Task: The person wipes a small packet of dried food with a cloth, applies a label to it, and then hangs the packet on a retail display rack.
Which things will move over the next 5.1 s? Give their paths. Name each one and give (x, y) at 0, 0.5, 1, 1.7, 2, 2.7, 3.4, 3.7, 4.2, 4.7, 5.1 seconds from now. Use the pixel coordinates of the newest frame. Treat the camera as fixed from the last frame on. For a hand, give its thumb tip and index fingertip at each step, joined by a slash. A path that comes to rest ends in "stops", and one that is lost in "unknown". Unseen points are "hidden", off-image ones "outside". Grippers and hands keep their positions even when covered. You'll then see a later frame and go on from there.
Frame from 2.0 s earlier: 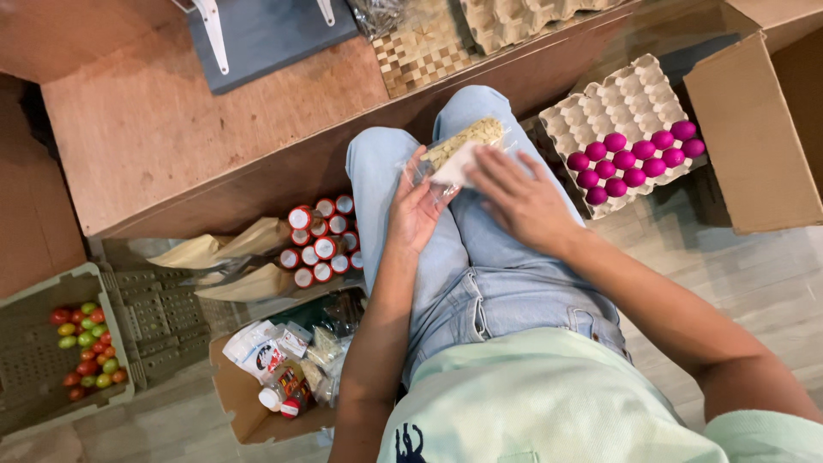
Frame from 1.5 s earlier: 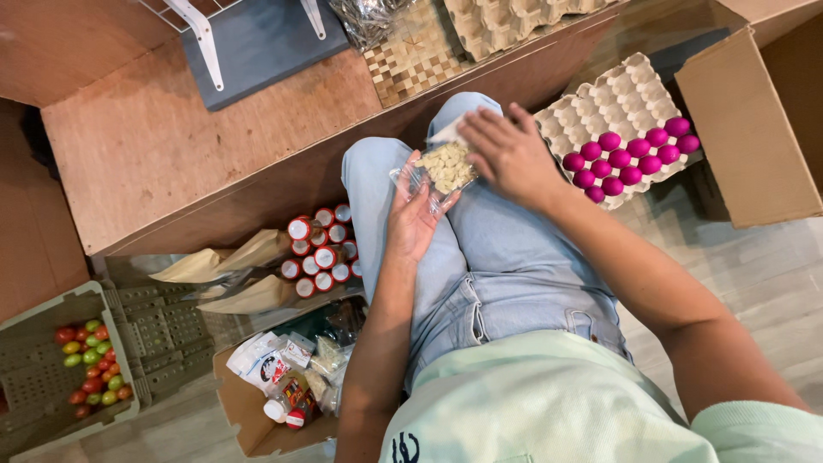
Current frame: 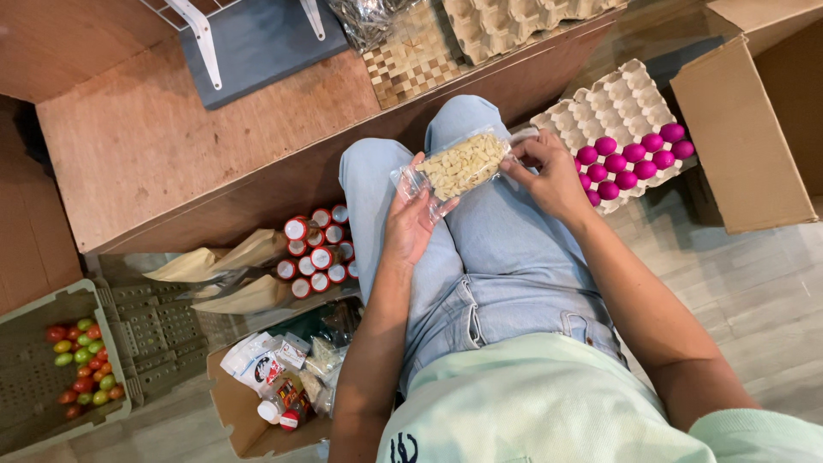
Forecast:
clear labeled packet of dried garlic slices: (460, 166) (462, 167) (445, 168) (458, 176) (467, 166) (423, 165) (440, 189) (441, 184) (446, 192) (451, 181) (452, 187)
small white wiping cloth: (522, 138) (519, 133) (480, 128) (481, 142) (501, 158) (418, 183) (430, 128) (461, 172) (422, 167) (443, 249) (473, 201)
left hand: (426, 189)/(419, 157) (427, 189)/(422, 158) (424, 185)/(414, 154) (440, 196)/(423, 157) (411, 194)/(382, 178) (374, 190)/(391, 160) (377, 191)/(412, 154) (378, 192)/(410, 156) (381, 190)/(421, 157) (385, 186)/(423, 155) (392, 185)/(428, 155)
right hand: (501, 168)/(510, 160) (512, 164)/(513, 155) (479, 162)/(476, 164) (467, 164)/(460, 140) (491, 178)/(483, 147) (425, 213)/(405, 190) (435, 136)/(449, 132) (469, 181)/(466, 176) (435, 175)/(431, 176) (453, 242)/(458, 251) (481, 204)/(474, 199)

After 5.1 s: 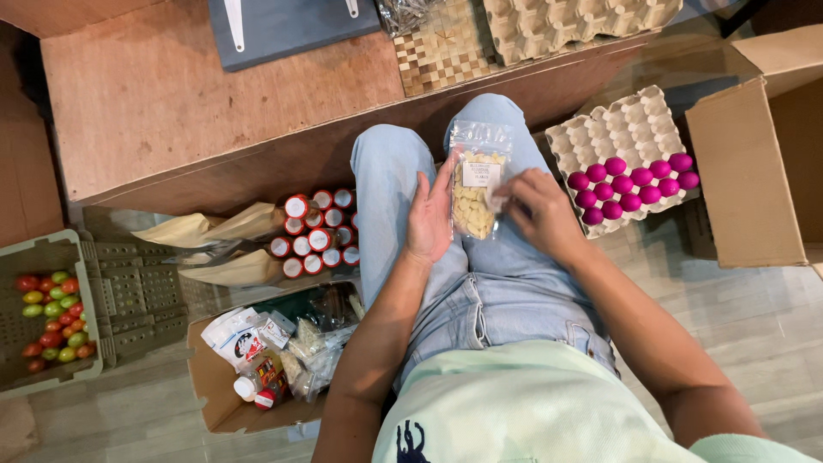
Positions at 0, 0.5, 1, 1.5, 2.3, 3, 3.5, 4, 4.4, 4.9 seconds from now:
clear labeled packet of dried garlic slices: (477, 181) (463, 175) (461, 178) (446, 171) (417, 165) (398, 164) (394, 165) (399, 157) stops
small white wiping cloth: (496, 198) (485, 231) (490, 151) (478, 182) (476, 189) (457, 182) (455, 200) (434, 207) (444, 207) (461, 188)
left hand: (418, 171)/(456, 146) (412, 171)/(438, 141) (441, 178)/(444, 145) (425, 172)/(420, 149) (435, 179)/(411, 145) (421, 175)/(397, 148) (418, 174)/(390, 149) (413, 172)/(403, 146) (424, 175)/(410, 143) (423, 175)/(405, 143)
right hand: (504, 202)/(499, 196) (487, 235)/(484, 230) (493, 163)/(496, 153) (477, 195)/(481, 178) (474, 192)/(478, 189) (456, 210)/(453, 193) (445, 226)/(439, 210) (443, 230)/(430, 208) (455, 209)/(451, 210) (471, 194)/(466, 195)

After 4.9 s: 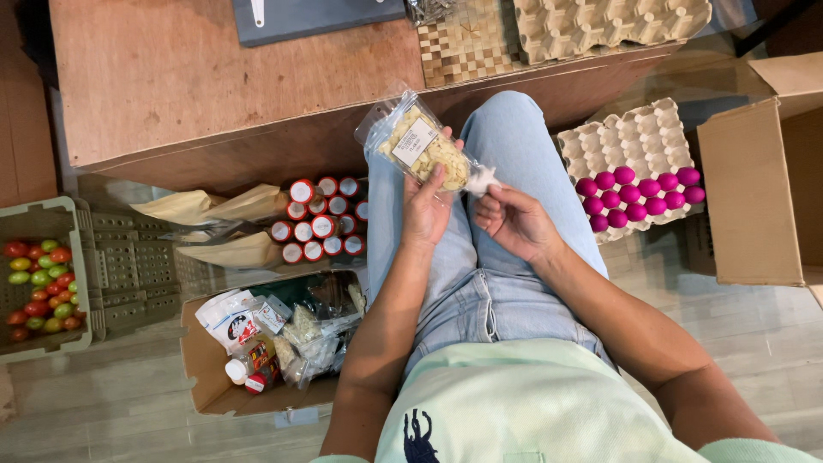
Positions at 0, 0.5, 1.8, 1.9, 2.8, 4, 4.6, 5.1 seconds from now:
clear labeled packet of dried garlic slices: (420, 145) (408, 146) (316, 122) (274, 72) outside outside hidden hidden
small white wiping cloth: (480, 180) (476, 176) (355, 91) (317, 40) hidden outside (307, 84) (284, 180)
left hand: (443, 164)/(426, 131) (437, 165)/(419, 135) (351, 139)/(336, 111) (311, 84)/(296, 65) outside outside (302, 88)/(290, 81) (266, 178)/(259, 174)
right hand: (490, 187)/(484, 188) (482, 188)/(467, 191) (298, 51)/(300, 46) outside outside outside (309, 70)/(307, 46) (327, 166)/(323, 155)

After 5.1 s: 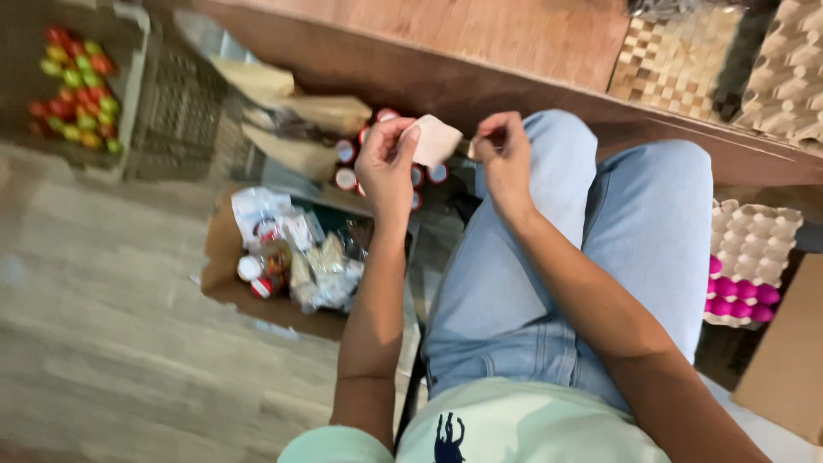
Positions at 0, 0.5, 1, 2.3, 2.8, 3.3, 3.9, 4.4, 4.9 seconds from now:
small white wiping cloth: (435, 139) (409, 207) (410, 211) (414, 200) (511, 169) (561, 187) (607, 205) (598, 197) (563, 150)
clear labeled packet of dried garlic slices: (391, 259) (391, 259) (391, 259) (354, 236) (496, 218) (572, 195) (558, 187) (559, 189) (551, 201)
left hand: (418, 127)/(412, 120) (408, 222)/(411, 216) (330, 289)/(320, 291) (340, 260)/(344, 243) (459, 275)/(478, 241) (612, 226)/(602, 181) (554, 162)/(573, 145) (549, 157)/(566, 131) (535, 151)/(566, 144)
right hand: (476, 141)/(481, 128) (419, 187)/(416, 189) (416, 212)/(411, 202) (428, 194)/(403, 193) (510, 181)/(500, 159) (616, 215)/(567, 215) (615, 202)/(609, 204) (585, 223)/(586, 218) (566, 163)/(568, 164)

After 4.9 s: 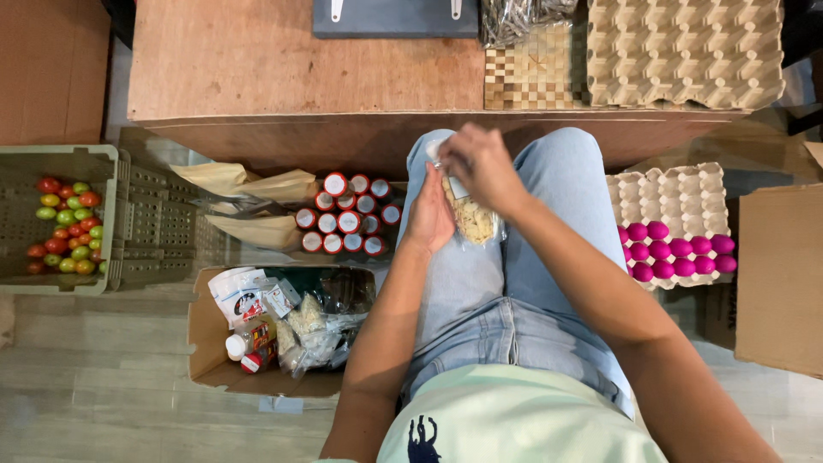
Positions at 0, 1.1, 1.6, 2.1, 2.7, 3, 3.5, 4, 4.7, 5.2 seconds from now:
small white wiping cloth: (437, 153) (473, 216) (492, 161) (503, 194) (488, 217) (497, 212) (476, 225) (485, 221) (495, 203) (492, 202)
clear labeled packet of dried garlic slices: (468, 201) (470, 179) (472, 191) (464, 183) (459, 178) (451, 170) stops
left hand: (427, 162)/(456, 151) (427, 143)/(469, 141) (430, 154)/(465, 139) (422, 156)/(455, 140) (415, 156)/(444, 136) (402, 155)/(427, 134) (442, 155)/(431, 139) (455, 162)/(442, 139) (447, 156)/(434, 139) (448, 152)/(443, 138)
right hand: (444, 162)/(444, 162) (475, 236)/(479, 237) (492, 168)/(498, 166) (489, 199)/(493, 195) (487, 237)/(487, 239) (501, 217)/(498, 210) (481, 245)/(473, 222) (490, 217)/(481, 220) (502, 215)/(498, 206) (491, 196)/(496, 191)

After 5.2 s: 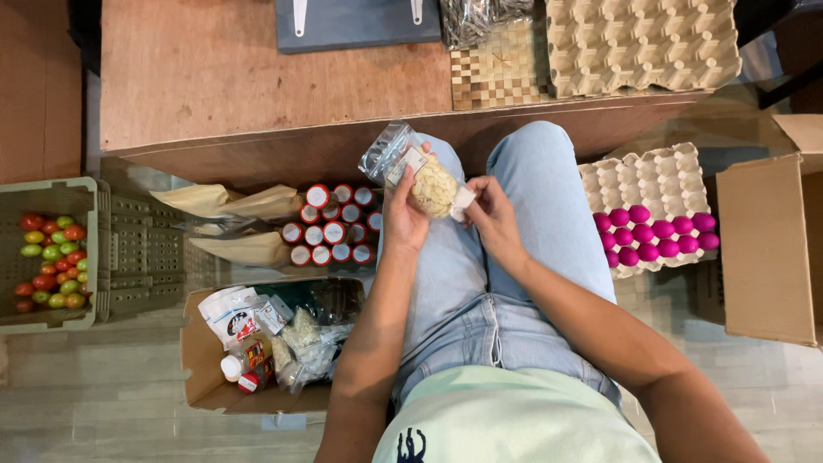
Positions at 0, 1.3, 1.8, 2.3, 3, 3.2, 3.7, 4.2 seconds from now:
small white wiping cloth: (463, 202) (460, 204) (465, 197) (466, 185) (474, 173) (462, 181) (430, 192) (424, 220)
clear labeled packet of dried garlic slices: (415, 174) (405, 174) (402, 172) (403, 170) (396, 170) (409, 170) (396, 171) (417, 171)
left hand: (412, 157)/(407, 144) (394, 157)/(390, 145) (388, 156)/(390, 145) (399, 154)/(399, 144) (391, 156)/(387, 144) (416, 161)/(405, 142) (403, 172)/(369, 156) (368, 174)/(416, 146)
right hand: (461, 196)/(466, 191) (459, 202)/(466, 187) (455, 209)/(467, 187) (457, 190)/(460, 170) (479, 179)/(470, 168) (464, 169)/(454, 162) (419, 216)/(426, 193) (429, 222)/(430, 221)

